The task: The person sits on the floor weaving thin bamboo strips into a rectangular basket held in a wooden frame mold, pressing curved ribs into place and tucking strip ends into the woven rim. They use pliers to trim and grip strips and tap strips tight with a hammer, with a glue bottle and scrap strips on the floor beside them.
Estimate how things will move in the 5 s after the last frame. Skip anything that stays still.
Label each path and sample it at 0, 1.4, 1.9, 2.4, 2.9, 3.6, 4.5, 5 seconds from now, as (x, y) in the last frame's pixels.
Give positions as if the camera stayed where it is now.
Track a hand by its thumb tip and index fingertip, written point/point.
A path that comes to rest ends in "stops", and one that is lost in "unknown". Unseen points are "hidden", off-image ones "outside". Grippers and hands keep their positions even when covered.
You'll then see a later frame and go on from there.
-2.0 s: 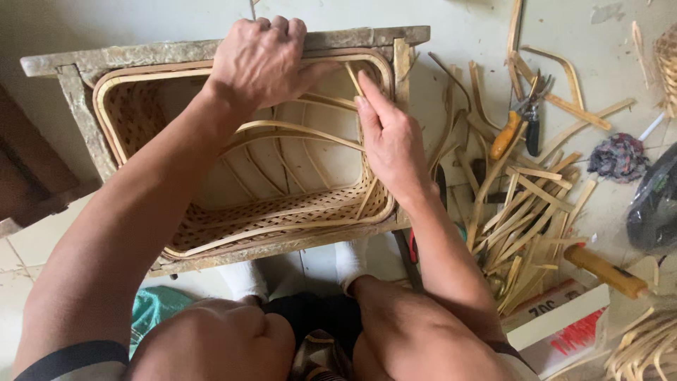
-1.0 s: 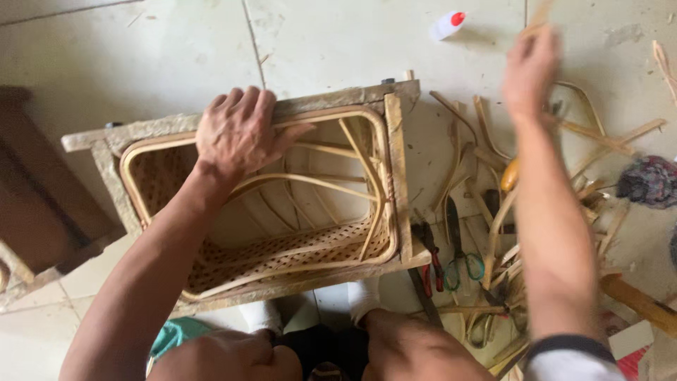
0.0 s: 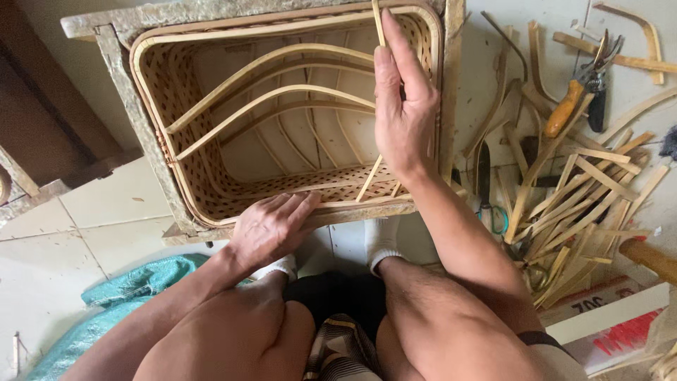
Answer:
curved bamboo rib strip: hidden hidden hidden hidden (538, 44) (335, 106) (334, 133) (340, 104)
left hand: (309, 228)/(312, 193) (325, 54)/outside (337, 34)/outside (304, 131)/(312, 83) (279, 226)/(299, 193) (299, 229)/(305, 198) (279, 54)/(302, 21) (263, 186)/(258, 141)
right hand: (382, 58)/(389, 23) (367, 58)/(368, 23) (362, 65)/(361, 35) (508, 40)/(506, 28) (543, 50)/(543, 32) (328, 59)/(326, 22) (308, 74)/(306, 42) (519, 16)/(509, 21)

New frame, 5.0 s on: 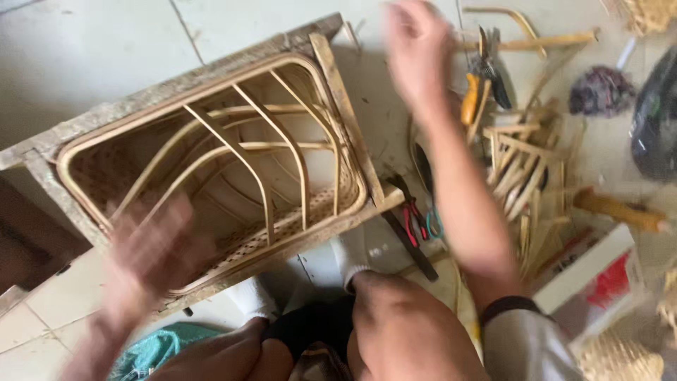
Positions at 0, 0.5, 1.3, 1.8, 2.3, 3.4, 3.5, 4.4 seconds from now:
curved bamboo rib strip: hidden hidden (234, 162) (234, 177) (216, 155) stops
curved bamboo rib strip: hidden hidden hidden hidden hidden (195, 148) (182, 162) (192, 183)
left hand: (207, 235)/(186, 197) (237, 275)/(224, 251) (215, 249)/(213, 220) (160, 124)/(167, 102) (226, 298)/(205, 253) (237, 271)/(221, 253) (238, 272)/(223, 254) (126, 142)/(129, 108)

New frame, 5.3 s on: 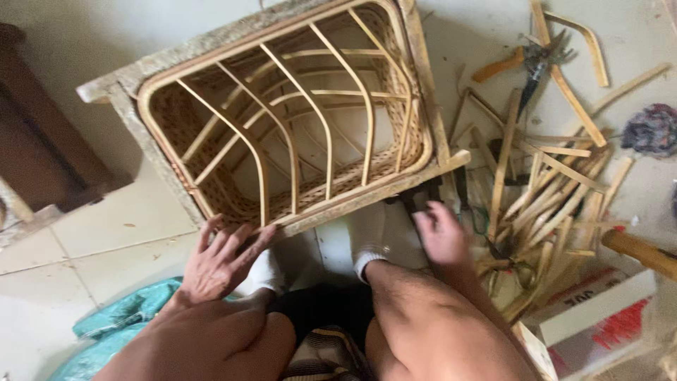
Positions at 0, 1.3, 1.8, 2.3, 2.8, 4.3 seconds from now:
hammer with dark handle: (423, 212) (463, 203) (479, 191) (472, 144) (456, 52) (243, 27)
left hand: (255, 262)/(270, 227) (254, 252)/(273, 224) (252, 248)/(272, 225) (252, 253)/(253, 222) (181, 96)/(153, 23) (208, 198)/(172, 163)
right hand: (419, 215)/(431, 199) (454, 212)/(452, 203) (475, 190)/(464, 183) (463, 143)/(459, 148) (451, 66)/(449, 72) (284, 36)/(279, 25)

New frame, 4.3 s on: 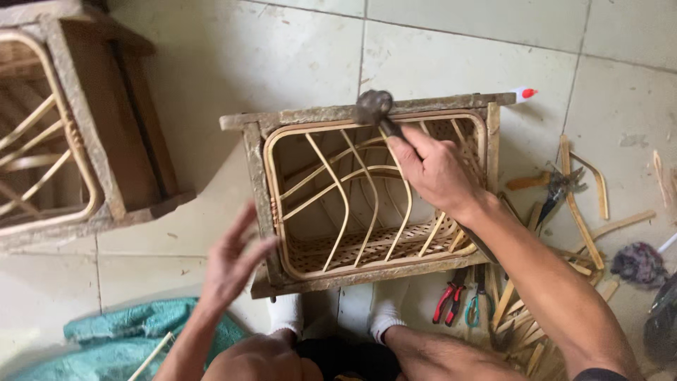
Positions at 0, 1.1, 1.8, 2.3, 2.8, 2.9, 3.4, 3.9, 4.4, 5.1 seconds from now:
wooden frame mold with woven basket: (376, 193) (376, 193) (376, 193) (376, 193) (376, 193) (376, 193) (376, 193) (376, 193) (356, 168) (332, 110)
hammer with dark handle: (402, 143) (303, 196) (375, 311) (456, 312) (475, 308) (479, 304) (501, 282) (498, 238) (548, 164) (496, 184)
left hand: (272, 238)/(246, 197) (275, 256)/(267, 225) (282, 294)/(283, 273) (284, 305)/(320, 278) (285, 297)/(315, 281) (286, 296)/(315, 282) (291, 300)/(319, 281) (295, 320)/(320, 282) (259, 243)/(273, 227) (269, 135)/(243, 87)
right hand: (398, 139)/(391, 126) (304, 208)/(292, 183) (375, 323)/(362, 288) (450, 316)/(452, 292) (474, 311)/(475, 295) (476, 311)/(478, 293) (497, 279)/(489, 267) (496, 240)/(493, 227) (531, 158)/(534, 151) (488, 172)/(480, 184)

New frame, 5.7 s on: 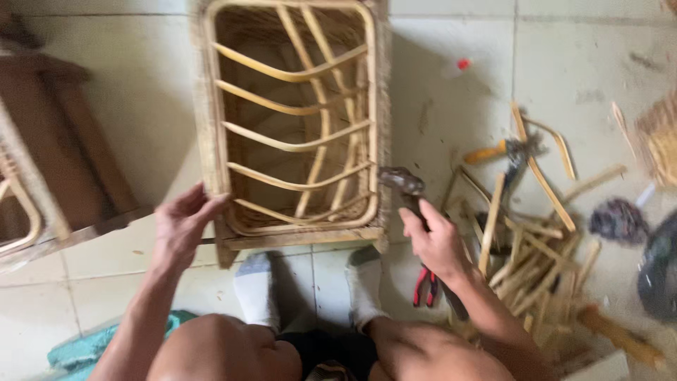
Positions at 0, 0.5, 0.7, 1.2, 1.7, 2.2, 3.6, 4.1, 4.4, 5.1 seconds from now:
wooden frame mold with woven basket: (294, 119) (319, 108) (306, 110) (299, 118) (299, 118) (299, 118) (299, 118) (299, 118) (310, 133) (281, 133)
hammer with dark handle: (421, 217) (449, 204) (464, 242) (419, 240) (444, 190) (406, 50) (433, 245) (411, 256) (406, 265) (397, 268)
left hand: (223, 199)/(220, 179) (235, 191)/(224, 169) (252, 229)/(239, 211) (273, 250)/(268, 217) (267, 247)/(268, 219) (265, 251)/(265, 222) (274, 243)/(265, 218) (201, 221)/(198, 203) (237, 212)/(228, 190) (256, 252)/(252, 224)
right hand: (408, 217)/(411, 220) (445, 203)/(440, 199) (459, 240)/(454, 233) (407, 242)/(407, 234) (434, 184)/(427, 181) (391, 32)/(387, 33) (420, 245)/(427, 234) (402, 263)/(414, 249) (402, 289)/(405, 272) (396, 285)/(404, 275)

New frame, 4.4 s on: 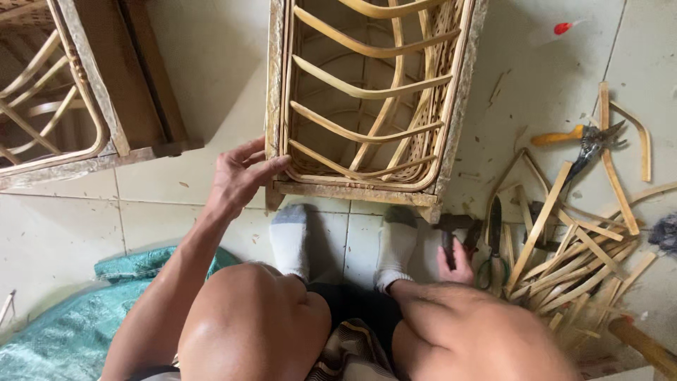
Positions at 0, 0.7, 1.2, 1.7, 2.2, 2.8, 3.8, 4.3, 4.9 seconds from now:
wooden frame mold with woven basket: (372, 85) (343, 79) (342, 93) (388, 83) (392, 69) (388, 65) (387, 69) (387, 78) (386, 64)
hammer with dark handle: (450, 243) (436, 246) stops
red-handled pliers: (461, 262) (461, 262) (460, 260) (506, 243) (331, 170) (293, 162) (313, 164) (308, 170) (341, 55)
left hand: (283, 160)/(274, 136) (296, 205)/(297, 175) (302, 210)/(301, 188) (274, 175)/(273, 154) (302, 193)/(280, 152) (309, 179)/(284, 147) (289, 173)/(280, 142) (297, 171)/(281, 131) (296, 57)/(286, 21)
right hand: (441, 268)/(447, 251) (424, 262)/(434, 255) (446, 267)/(463, 258) (497, 251)/(496, 250) (390, 190)/(385, 174) (357, 181)/(364, 166) (389, 179)/(370, 156) (372, 169)/(371, 157) (378, 91)/(375, 95)

